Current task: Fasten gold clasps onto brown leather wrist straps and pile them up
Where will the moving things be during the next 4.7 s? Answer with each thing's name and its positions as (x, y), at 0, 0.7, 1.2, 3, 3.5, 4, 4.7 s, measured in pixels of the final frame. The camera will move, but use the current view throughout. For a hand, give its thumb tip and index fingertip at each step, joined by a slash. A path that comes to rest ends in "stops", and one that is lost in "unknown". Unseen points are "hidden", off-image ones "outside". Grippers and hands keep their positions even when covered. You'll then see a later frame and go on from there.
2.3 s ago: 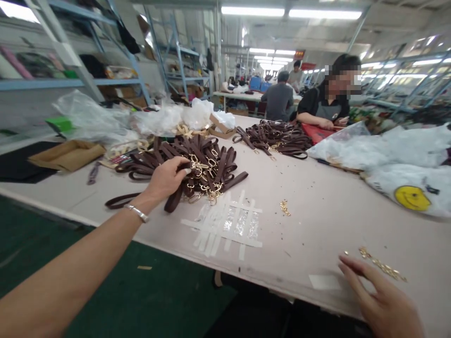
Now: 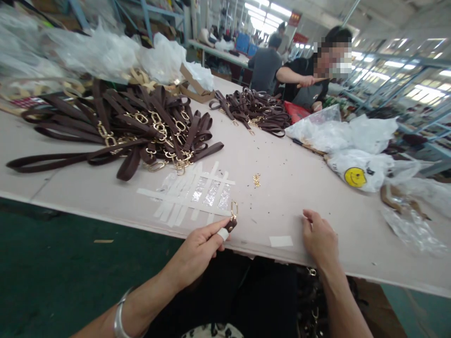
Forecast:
brown leather strap with gold clasp: hidden hidden hidden hidden (132, 104) (167, 157) (206, 248)
left hand: (226, 232)/(231, 219) (233, 244)/(234, 233) (230, 242)/(238, 235) (147, 140)/(157, 137) (142, 107)/(143, 97) (180, 127)/(185, 131) (225, 213)/(232, 222)
right hand: (303, 219)/(301, 213) (243, 240)/(243, 237) (240, 239)/(243, 239) unknown

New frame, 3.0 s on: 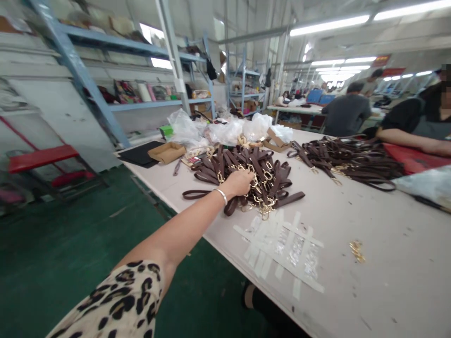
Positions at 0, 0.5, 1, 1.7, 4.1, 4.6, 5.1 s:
brown leather strap with gold clasp: hidden (247, 161) (274, 206) (305, 320) (322, 337) (312, 306) (305, 281)
left hand: (244, 182)/(249, 179) (252, 162)/(253, 156) (288, 183)/(291, 187) (327, 283)/(335, 298) outside unknown

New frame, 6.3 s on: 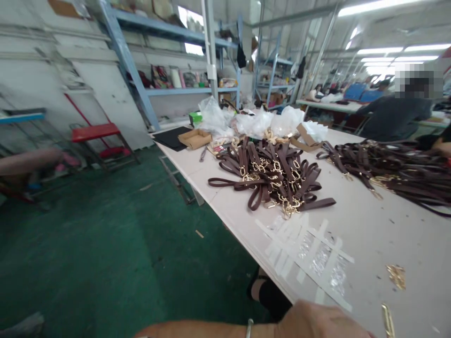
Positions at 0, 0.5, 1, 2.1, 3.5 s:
brown leather strap with gold clasp: hidden hidden (276, 194) (340, 294) (339, 316)
left hand: outside (264, 181)/(264, 180) (274, 196)/(276, 196) (348, 315)/(362, 303) (345, 324)/(346, 314)

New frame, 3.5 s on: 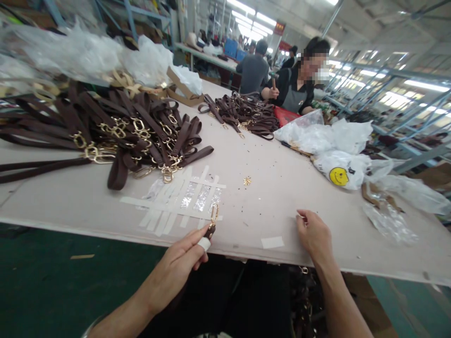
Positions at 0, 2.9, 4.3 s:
brown leather strap with gold clasp: (39, 170) (58, 174) (212, 233)
left hand: (207, 240)/(215, 231) (68, 180)/(77, 175) (216, 238)/(227, 225)

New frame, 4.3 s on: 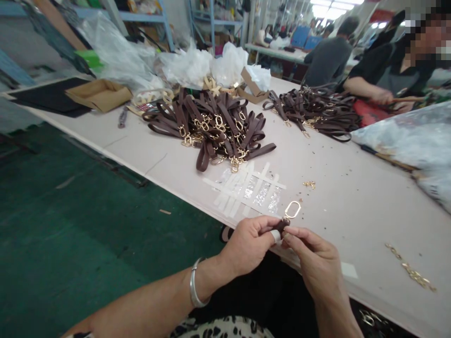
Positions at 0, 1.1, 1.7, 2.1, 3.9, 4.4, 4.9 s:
brown leather strap with gold clasp: (278, 228) (272, 244) (278, 232) (275, 233) hidden hidden hidden
brown leather strap with gold clasp: hidden hidden hidden hidden (239, 177) (249, 199) (247, 196)
left hand: (284, 234)/(296, 225) (279, 239)/(284, 252) (285, 245)/(286, 233) (284, 243)/(288, 236) (243, 196)/(249, 195) (232, 193)/(237, 189) (218, 192)/(231, 189)
right hand: (286, 235)/(285, 231) (391, 244)/(386, 237) (337, 240)/(342, 233) (290, 241)/(290, 237) unknown

